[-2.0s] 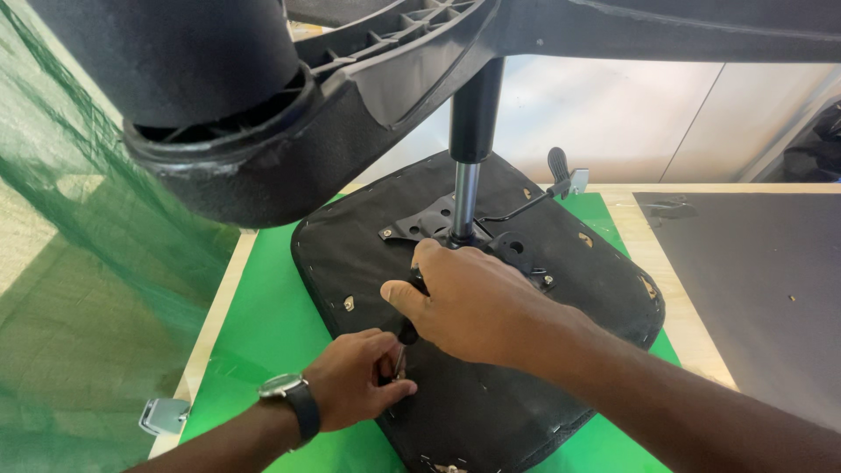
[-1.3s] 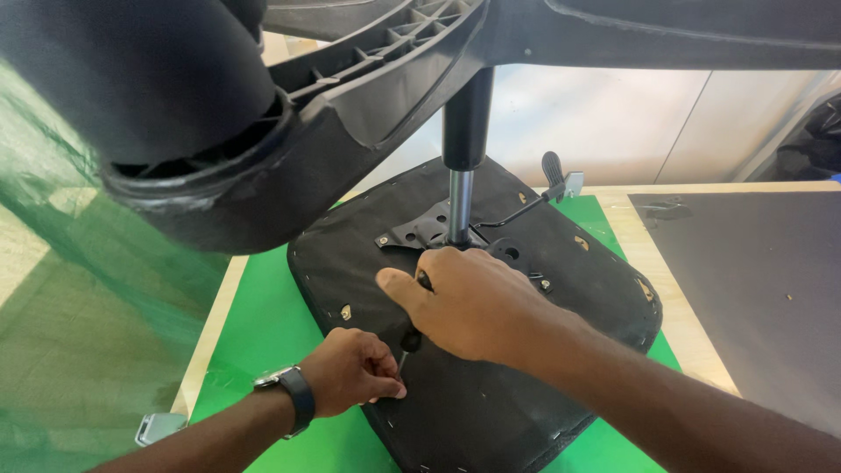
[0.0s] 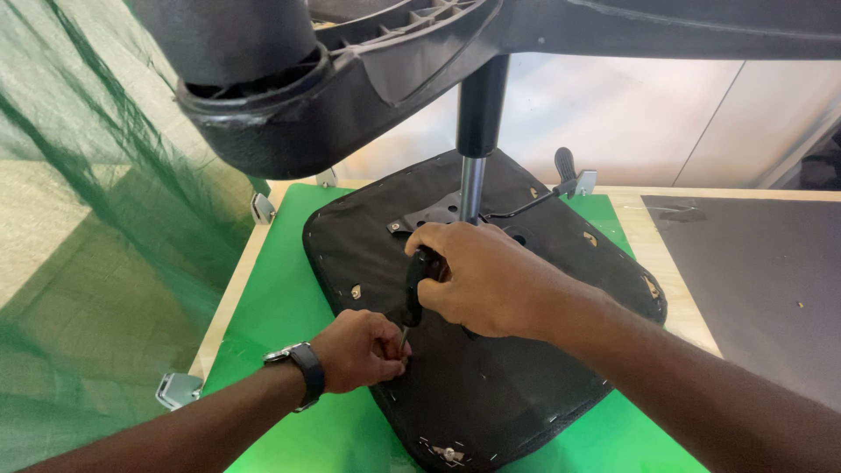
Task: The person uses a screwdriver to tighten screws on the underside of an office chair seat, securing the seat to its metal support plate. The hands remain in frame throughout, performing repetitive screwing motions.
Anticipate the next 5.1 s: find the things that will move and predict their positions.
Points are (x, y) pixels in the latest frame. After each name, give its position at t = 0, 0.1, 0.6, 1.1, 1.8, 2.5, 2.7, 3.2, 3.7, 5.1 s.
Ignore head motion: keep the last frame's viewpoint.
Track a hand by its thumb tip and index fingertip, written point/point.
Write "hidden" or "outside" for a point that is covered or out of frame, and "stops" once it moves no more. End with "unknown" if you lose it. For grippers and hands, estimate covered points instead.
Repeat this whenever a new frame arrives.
black-handled screwdriver: (414, 300) (414, 304) (420, 313) (416, 302) (423, 309) (414, 312) (414, 313) (406, 314) (414, 316) (415, 317)
right hand: (425, 291)/(418, 257) (400, 286)/(408, 257) (405, 266)/(444, 287) (397, 272)/(431, 272) (411, 283)/(433, 269) (407, 286)/(434, 273) (407, 288)/(432, 278) (398, 290)/(421, 275) (411, 289)/(432, 275) (396, 258)/(444, 291)

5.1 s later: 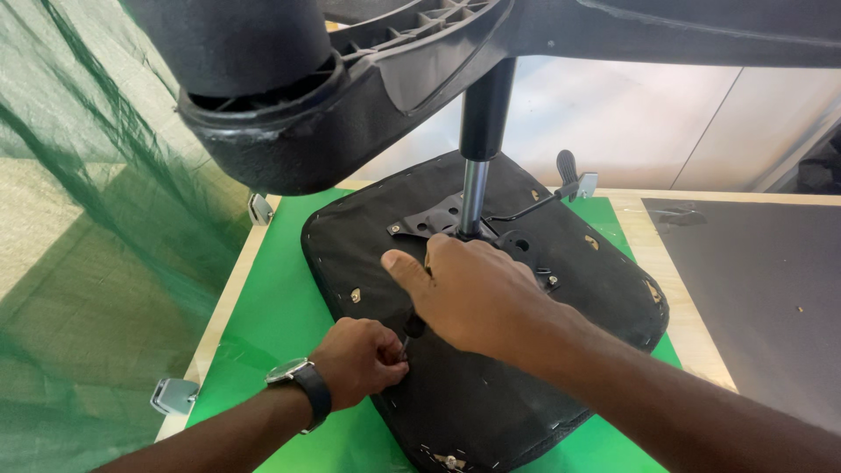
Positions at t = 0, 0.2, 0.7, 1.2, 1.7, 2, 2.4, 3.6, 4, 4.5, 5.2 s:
black-handled screwdriver: (417, 322) (419, 322) (421, 329) (414, 326) (416, 329) (415, 305) (414, 324) (413, 328) (411, 302) stops
right hand: (398, 262)/(446, 295) (416, 273)/(453, 280) (403, 273)/(455, 312) (402, 323)/(391, 292) (420, 305)/(453, 315) (426, 314)/(430, 295) (412, 293)/(443, 284) (393, 281)/(439, 286) (394, 308)/(388, 267) (409, 306)/(427, 281) (412, 314)/(424, 284)

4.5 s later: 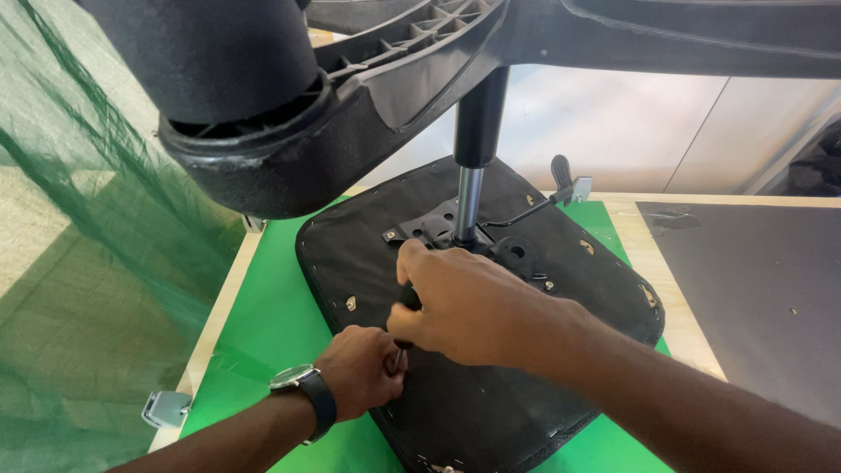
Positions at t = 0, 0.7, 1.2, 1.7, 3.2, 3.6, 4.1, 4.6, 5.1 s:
black-handled screwdriver: (407, 313) (405, 310) (412, 335) (406, 337) (410, 311) (415, 333) (413, 317) stops
right hand: (406, 316)/(424, 290) (408, 324)/(420, 293) (410, 298)/(444, 305) (384, 291)/(443, 316) (407, 311)/(417, 289) (413, 285)/(441, 297) (406, 315)/(435, 307) (410, 307)/(443, 298) (407, 305)/(440, 297)

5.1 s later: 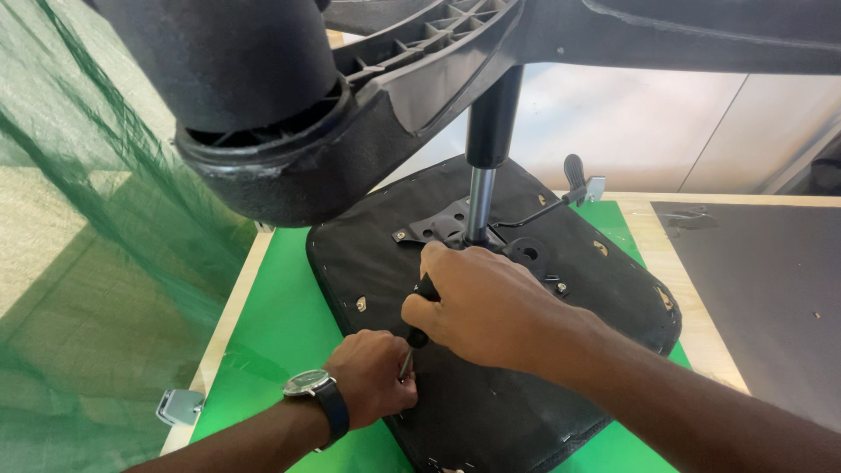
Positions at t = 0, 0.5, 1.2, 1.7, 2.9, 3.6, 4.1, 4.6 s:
right hand: (415, 306)/(448, 298) (412, 309)/(456, 299) (416, 308)/(451, 299) (415, 318)/(450, 305) (416, 318)/(451, 310) (395, 334)/(385, 305) (409, 322)/(423, 284) (414, 321)/(440, 304)

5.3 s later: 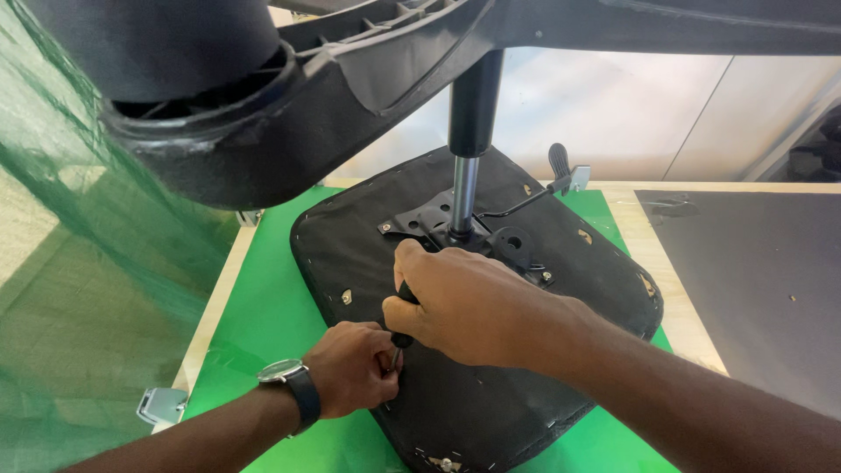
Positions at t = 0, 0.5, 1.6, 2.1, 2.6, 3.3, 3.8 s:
right hand: (389, 312)/(419, 296) (388, 304)/(420, 288) (407, 298)/(438, 290) (400, 305)/(429, 289) (391, 304)/(435, 281) (397, 314)/(397, 277) (372, 319)/(430, 289)

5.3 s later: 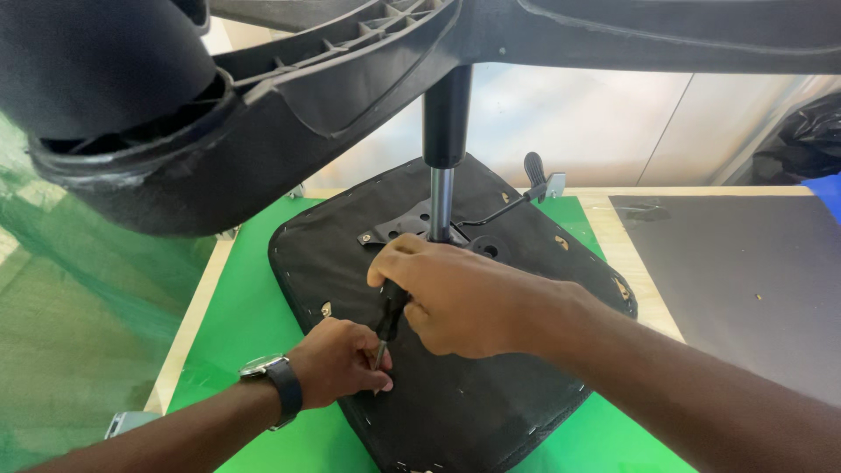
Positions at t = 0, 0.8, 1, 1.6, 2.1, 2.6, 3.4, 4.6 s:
black-handled screwdriver: (390, 315) (384, 324) (376, 332) (384, 346) (379, 341) (377, 330) (391, 344) (394, 344)
left hand: (387, 384)/(379, 370) (371, 390)/(368, 381) (371, 391)/(369, 379) (376, 385)/(364, 383) (380, 389)/(366, 380) (378, 383)/(376, 375) (378, 388)/(374, 382) (382, 380)/(383, 371)
right hand: (412, 311)/(371, 278) (402, 328)/(381, 291) (377, 333)/(355, 294) (369, 330)/(369, 305) (367, 326)/(416, 310) (394, 333)/(369, 300) (376, 328)/(411, 313) (386, 322)/(428, 328)

